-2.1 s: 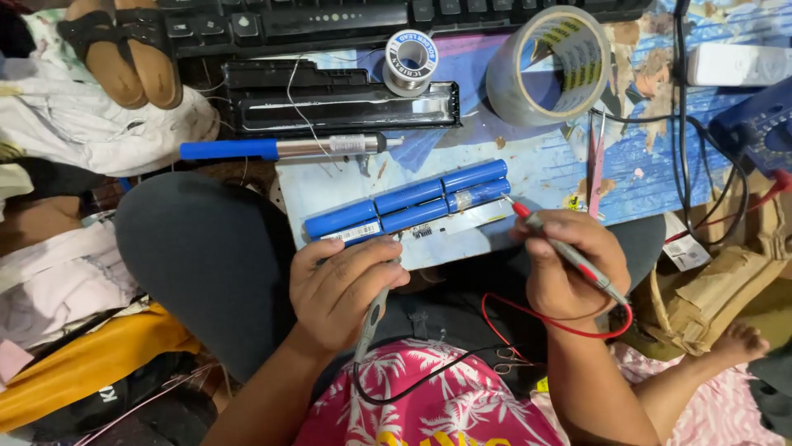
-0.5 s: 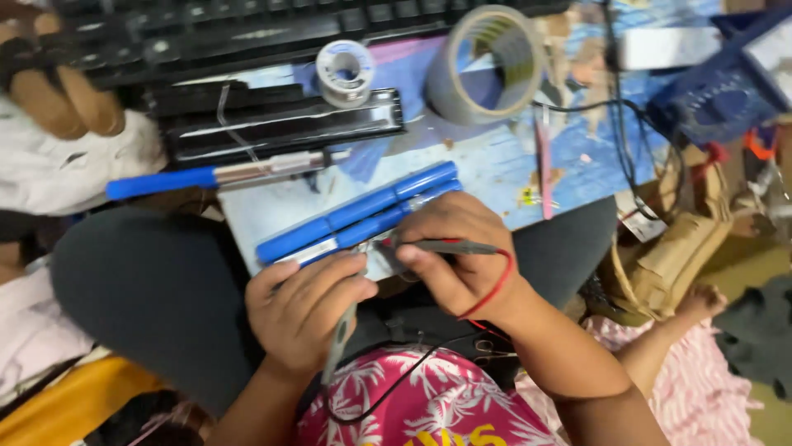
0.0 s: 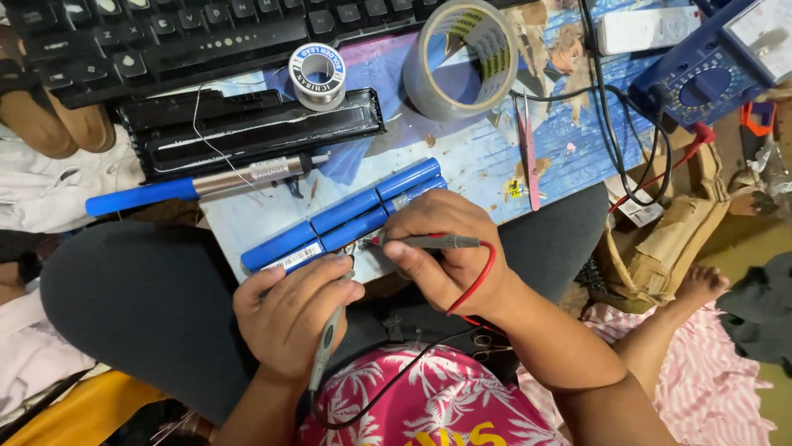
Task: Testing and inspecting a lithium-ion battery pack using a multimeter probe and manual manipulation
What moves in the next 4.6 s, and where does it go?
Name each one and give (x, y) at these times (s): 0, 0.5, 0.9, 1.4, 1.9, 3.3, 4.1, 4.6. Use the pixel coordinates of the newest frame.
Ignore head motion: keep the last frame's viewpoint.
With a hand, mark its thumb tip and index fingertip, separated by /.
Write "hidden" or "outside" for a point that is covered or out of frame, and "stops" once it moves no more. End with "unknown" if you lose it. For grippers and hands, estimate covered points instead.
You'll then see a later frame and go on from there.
grey multimeter probe with red lead: (428, 242) (429, 241) (432, 241) (565, 221) (532, 220) (522, 222) (522, 225) (519, 228)
grey multimeter probe with black lead: (329, 332) (329, 334) (330, 333) (331, 333) (329, 334) (328, 328) (333, 327) (322, 317)
left hand: (351, 284)/(353, 283) (354, 282)/(353, 286) (350, 281)/(353, 287) (351, 281)/(354, 285) (356, 291)/(357, 281) (358, 276)/(356, 277) (350, 278)/(358, 282) (326, 269)/(351, 280)
right hand: (393, 243)/(389, 238) (395, 241)/(390, 239) (396, 242)/(393, 239) (531, 209)/(549, 197) (485, 212)/(496, 208) (477, 211)/(486, 209) (482, 211)/(484, 210) (478, 213)/(479, 216)

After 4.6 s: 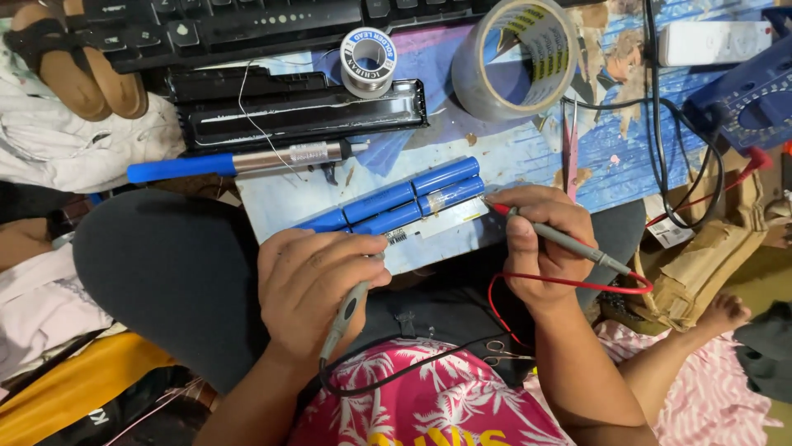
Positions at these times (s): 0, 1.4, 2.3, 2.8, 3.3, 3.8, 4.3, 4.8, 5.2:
grey multimeter probe with black lead: (350, 307) (348, 298) (348, 295) (356, 290) stops
left hand: (360, 260)/(382, 273) (368, 275)/(387, 262) (379, 259)/(386, 261) (375, 269)/(395, 259) (379, 257)/(390, 262) (385, 255)/(390, 259) (379, 259)/(397, 253) (379, 260)/(397, 259) (387, 258)/(394, 258)

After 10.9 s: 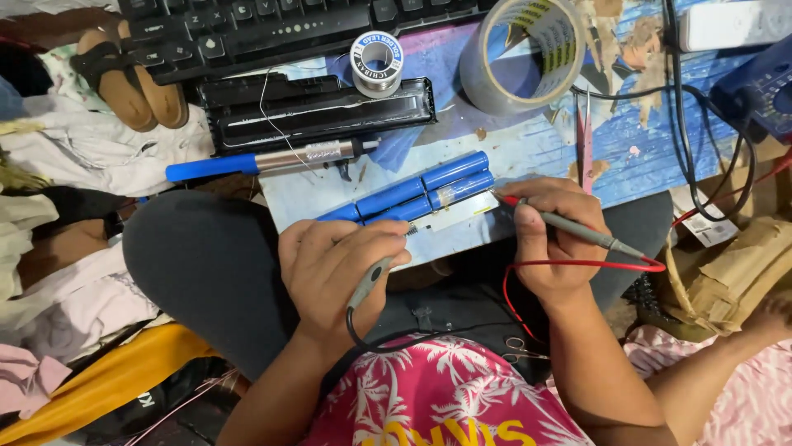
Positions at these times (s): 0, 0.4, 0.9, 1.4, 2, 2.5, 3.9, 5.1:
left hand: (389, 246)/(409, 244) (399, 261)/(410, 251) (399, 246)/(404, 245) stops

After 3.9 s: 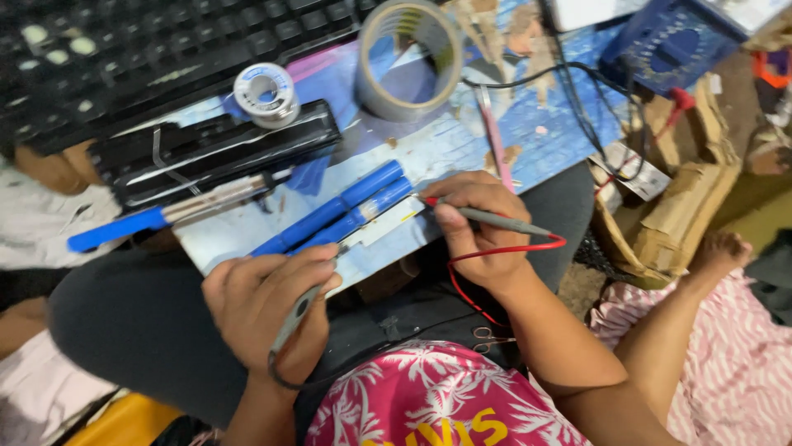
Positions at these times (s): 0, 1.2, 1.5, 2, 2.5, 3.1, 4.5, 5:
blue lithium-ion battery pack with circuit board: (318, 229) (318, 229) (318, 229) (318, 229) (318, 229) (318, 229) (326, 235) (342, 235)
grey multimeter probe with red lead: (486, 217) (481, 218) (481, 219) (479, 218) (516, 257) (468, 332) (504, 370) hidden
grey multimeter probe with black lead: (301, 308) (296, 305) (294, 309) (285, 325) (363, 397) (441, 346) (463, 382) hidden
left hand: (324, 266)/(335, 266) (308, 274)/(329, 266) (307, 279)/(328, 270) (298, 287)/(320, 275) (337, 365)/(363, 360) (386, 349)/(403, 347) (300, 283)/(288, 255) (255, 302)/(288, 263)
right hand: (445, 204)/(446, 208) (436, 201)/(448, 205) (436, 201)/(447, 205) (435, 203)/(448, 205) (500, 240)/(492, 229) (453, 350)/(462, 323) (499, 300)/(497, 273) (366, 281)/(359, 236)

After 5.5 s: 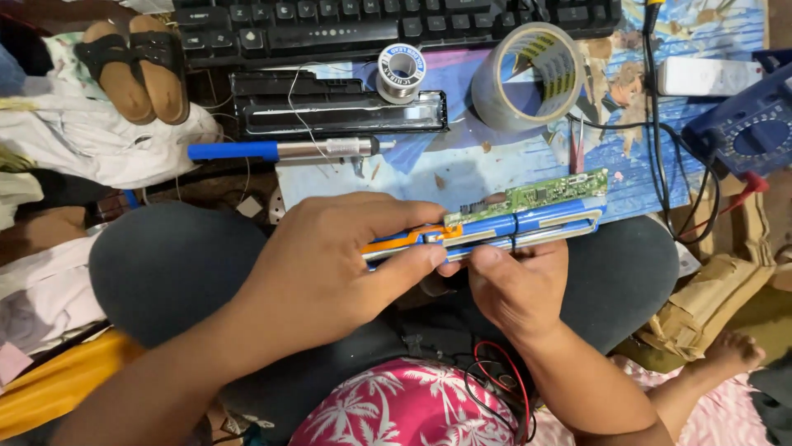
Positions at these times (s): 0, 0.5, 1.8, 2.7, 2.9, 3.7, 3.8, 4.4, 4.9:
blue lithium-ion battery pack with circuit board: (476, 229) (503, 250) (505, 259) (504, 256) (503, 254) (499, 251) stops
left hand: (431, 252)/(440, 227) (465, 261)/(478, 233) (449, 265)/(483, 225) (451, 265)/(480, 226) (453, 268)/(486, 222) (449, 264)/(480, 222) (449, 262)/(480, 222) (458, 261)/(469, 225) (458, 262)/(469, 227)
right hand: (484, 250)/(485, 209) (511, 269)/(534, 217) (501, 276)/(513, 239) (502, 270)/(537, 203) (503, 270)/(517, 218) (498, 267)/(529, 206) (498, 266)/(534, 201) (500, 266)/(531, 205) (499, 264)/(528, 204)

